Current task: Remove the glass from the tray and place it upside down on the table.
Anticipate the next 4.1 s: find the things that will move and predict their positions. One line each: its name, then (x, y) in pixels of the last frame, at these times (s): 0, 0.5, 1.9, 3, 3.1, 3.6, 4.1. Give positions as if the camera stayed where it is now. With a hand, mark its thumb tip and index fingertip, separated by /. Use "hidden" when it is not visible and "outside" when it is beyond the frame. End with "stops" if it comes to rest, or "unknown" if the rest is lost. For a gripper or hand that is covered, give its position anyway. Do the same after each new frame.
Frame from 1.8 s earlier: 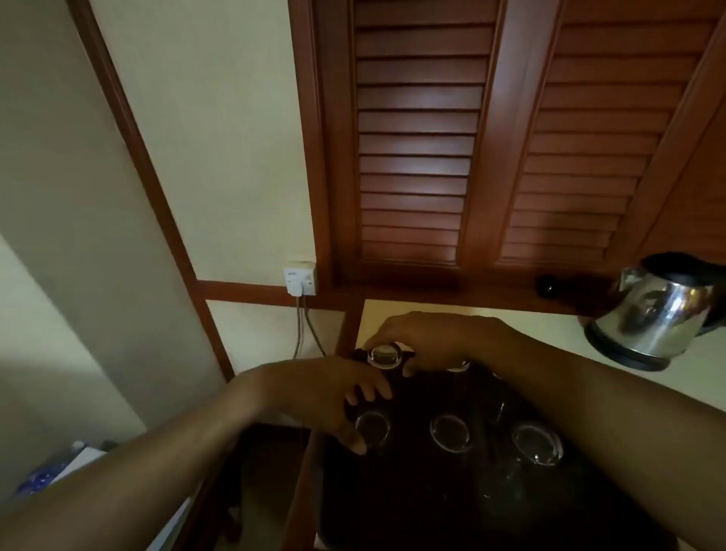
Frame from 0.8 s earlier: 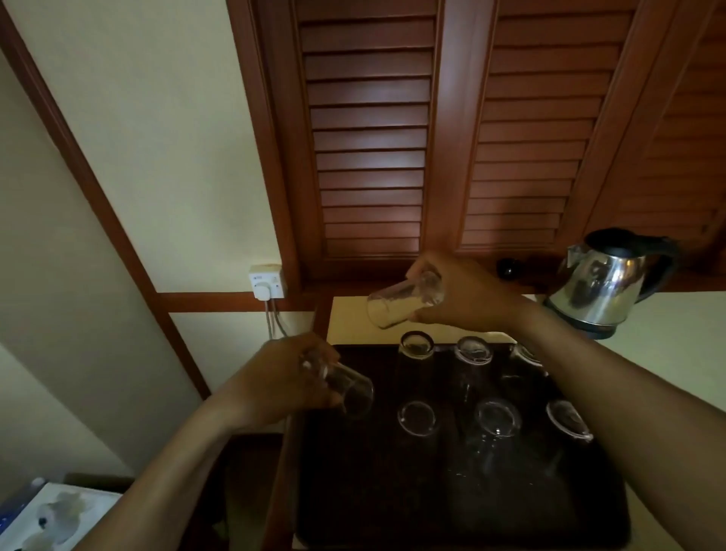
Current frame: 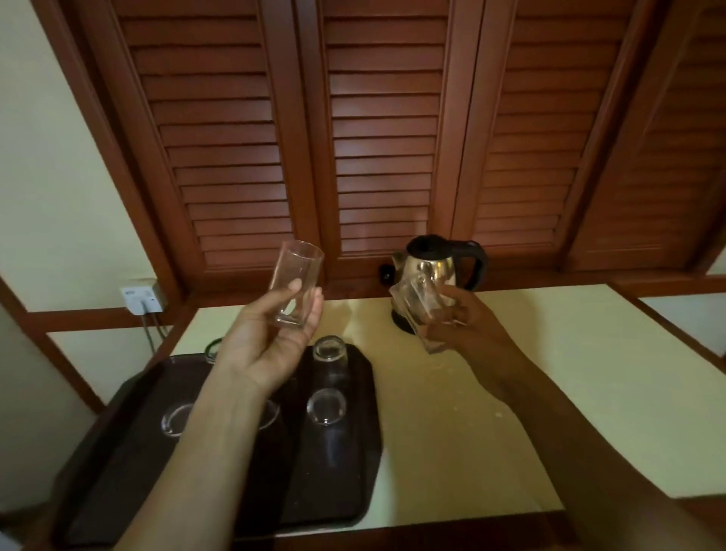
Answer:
clear drinking glass: (295, 282) (456, 297) (582, 323) stops
clear drinking glass: (422, 312) (545, 353) (630, 364) stops
left hand: (306, 289)/(306, 279) (460, 310)/(456, 293) (596, 351)/(580, 318) (481, 337)/(479, 310) (447, 331)/(450, 306) (294, 349)/(335, 331) (314, 382)/(346, 361)
right hand: (418, 332)/(431, 291) (524, 371)/(546, 336) (608, 386)/(643, 352) (602, 345)/(612, 302) (556, 354)/(561, 309) (337, 424)/(324, 369) (330, 431)/(305, 419)

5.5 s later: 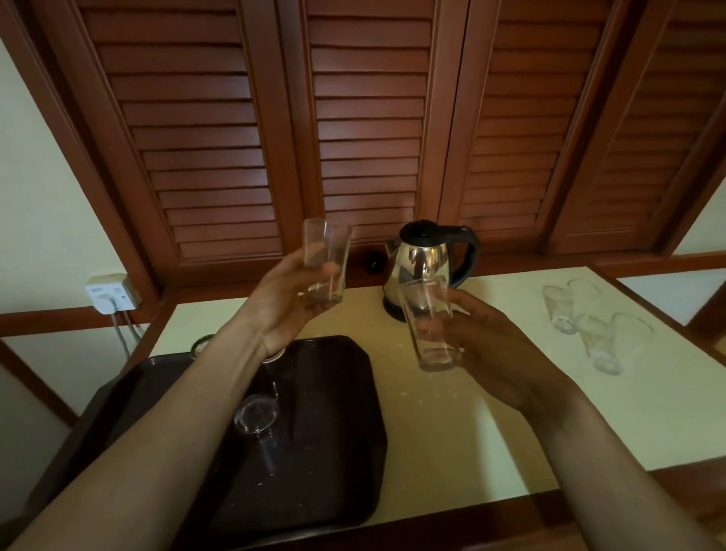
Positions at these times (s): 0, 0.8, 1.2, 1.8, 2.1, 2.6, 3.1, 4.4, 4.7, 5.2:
clear drinking glass: (324, 261) (460, 300) (515, 316) (522, 307) (524, 304) (530, 306) stops
clear drinking glass: (430, 325) (570, 354) (595, 369) (576, 357) (568, 351) stops
left hand: (336, 275)/(334, 252) (474, 316)/(451, 275) (533, 345)/(506, 302) (533, 328)/(515, 288) (529, 328)/(525, 286) (547, 329)/(525, 292) (496, 336)/(506, 297) (251, 378)/(289, 353) (252, 381)/(289, 357) (251, 378)/(278, 345)
right hand: (431, 325)/(420, 294) (561, 365)/(581, 322) (582, 388)/(611, 350) (565, 378)/(592, 338) (558, 371)/(584, 329) (556, 372)/(585, 329) (591, 347)/(639, 301) (268, 431)/(233, 400) (275, 451)/(245, 422) (274, 452)/(264, 408)

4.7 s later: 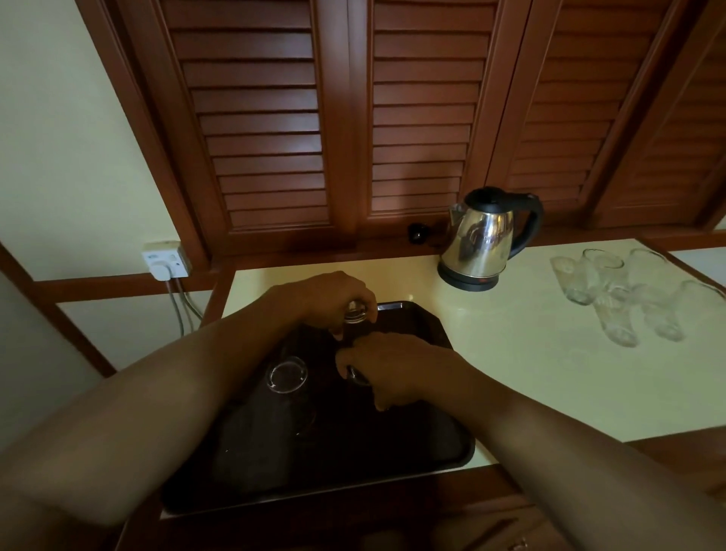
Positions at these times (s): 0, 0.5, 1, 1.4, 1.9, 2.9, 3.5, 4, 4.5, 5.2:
clear drinking glass: (356, 318) (348, 314) (355, 268) (415, 226) (524, 260) (552, 280) stops
clear drinking glass: (360, 378) (370, 385) (419, 331) (492, 292) (589, 304) (582, 329) (574, 326) (586, 323) stops
left hand: (339, 339)/(372, 317) (339, 337)/(361, 306) (359, 281)/(337, 256) (417, 227)/(418, 231) (541, 272)/(521, 244) (564, 302)/(551, 263) (559, 299)/(542, 261) (549, 302)/(536, 256) (467, 285)/(484, 265) (277, 332)/(314, 308)
right hand: (378, 401)/(346, 374) (379, 401)/(364, 362) (421, 355)/(440, 323) (488, 313)/(497, 268) (592, 315)/(609, 279) (592, 344)/(608, 305) (584, 338)/(599, 302) (589, 338)/(612, 291) (556, 289)/(565, 247) (302, 407)/(268, 347)

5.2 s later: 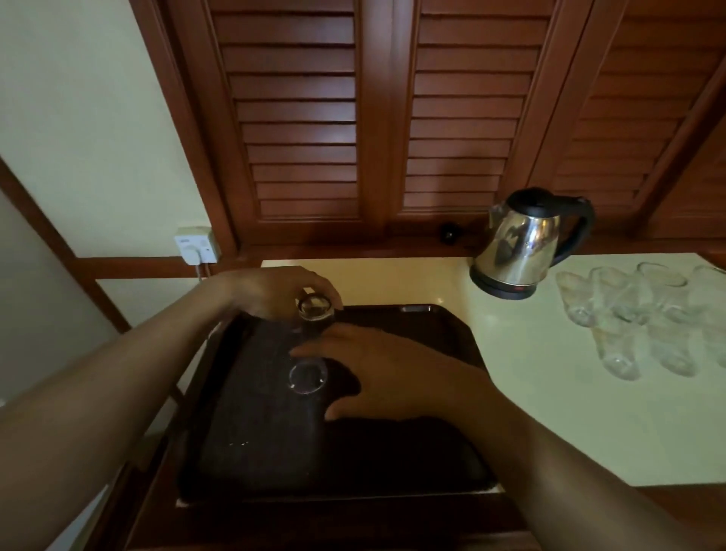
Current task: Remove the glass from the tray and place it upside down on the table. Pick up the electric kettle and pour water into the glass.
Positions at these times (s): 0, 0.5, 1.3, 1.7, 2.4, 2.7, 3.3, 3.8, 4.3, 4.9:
clear drinking glass: (315, 310) (320, 312) (309, 300) (320, 298) (371, 274) (446, 277) (523, 297) (532, 295) (538, 295) (531, 300)
clear drinking glass: (310, 390) (319, 389) (351, 353) (365, 343) (462, 327) (537, 330) (596, 351) (582, 350) (570, 347) (567, 349)
left hand: (302, 328)/(341, 306) (306, 337)/(341, 313) (297, 315)/(306, 276) (321, 307)/(304, 277) (377, 276)/(379, 279) (461, 289)/(445, 266) (538, 309)/(522, 278) (555, 320)/(534, 277) (569, 321)/(531, 285) (510, 300)/(511, 269)
right hand: (324, 412)/(293, 345) (330, 408)/(298, 383) (356, 373)/(352, 331) (361, 361)/(377, 321) (453, 340)/(462, 295) (525, 347)/(544, 301) (580, 369)/(610, 326) (574, 369)/(594, 327) (563, 375)/(574, 330) (660, 304)/(645, 267)

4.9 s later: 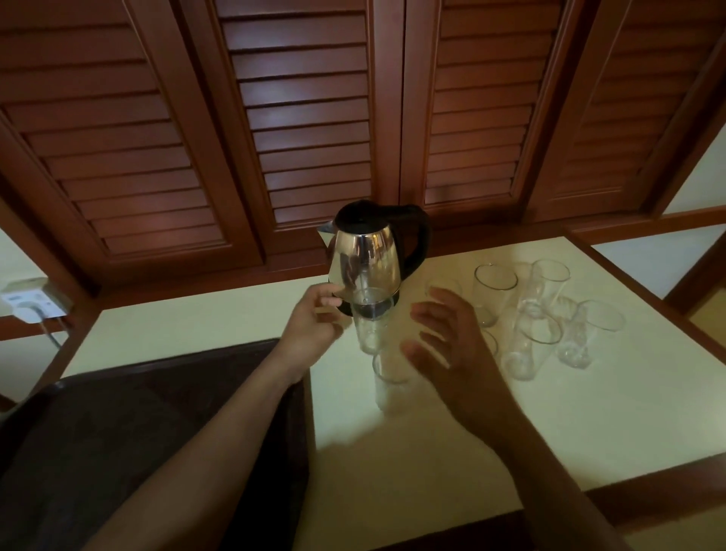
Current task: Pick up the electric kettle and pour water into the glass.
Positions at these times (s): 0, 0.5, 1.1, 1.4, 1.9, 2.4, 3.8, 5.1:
steel electric kettle with black handle: (365, 257) (365, 257) (366, 258) (366, 258) (371, 230) (384, 209) (520, 444) (510, 438)
left hand: (342, 328)/(343, 294) (330, 273)/(311, 236) (367, 286)/(347, 250) (366, 289)/(346, 246) (372, 258)/(343, 222) (377, 251)/(351, 167) (530, 505)/(483, 386) (425, 402)/(387, 366)
right hand: (401, 348)/(428, 292) (431, 225)/(436, 194) (404, 243)/(413, 252) (403, 230)/(421, 240) (417, 188)/(431, 210) (487, 140)/(503, 185) (612, 443)/(630, 455) (610, 443)/(616, 460)

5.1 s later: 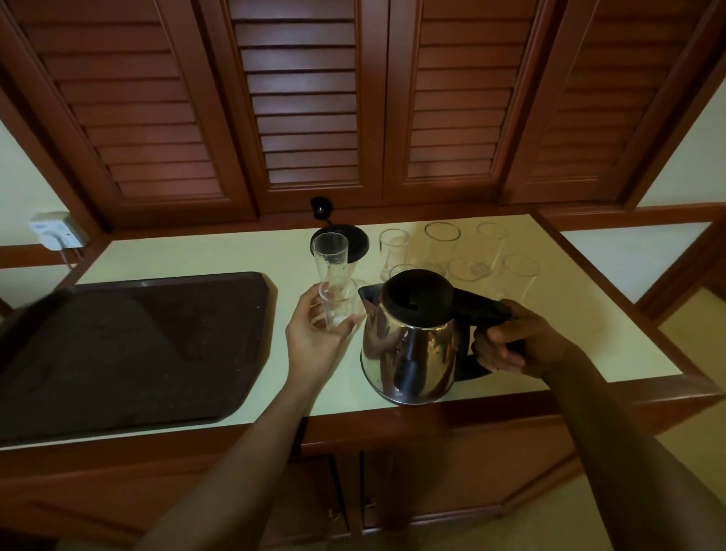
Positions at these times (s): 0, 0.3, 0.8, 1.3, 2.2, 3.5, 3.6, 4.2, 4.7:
clear drinking glass: (337, 306) (331, 316) (331, 325) stops
steel electric kettle with black handle: (412, 337) (412, 337) (415, 331) (422, 328) (423, 330) stops
left hand: (358, 316)/(331, 286) (348, 332)/(320, 298) (349, 339)/(321, 305) (357, 342)/(331, 307) stops
right hand: (478, 335)/(487, 355) (476, 332)/(492, 352) (477, 300)/(505, 328) (472, 268)/(505, 299) (450, 267)/(492, 290) (446, 271)/(492, 292) (450, 270)/(492, 292) (447, 275)/(489, 296) (447, 277)/(490, 297)

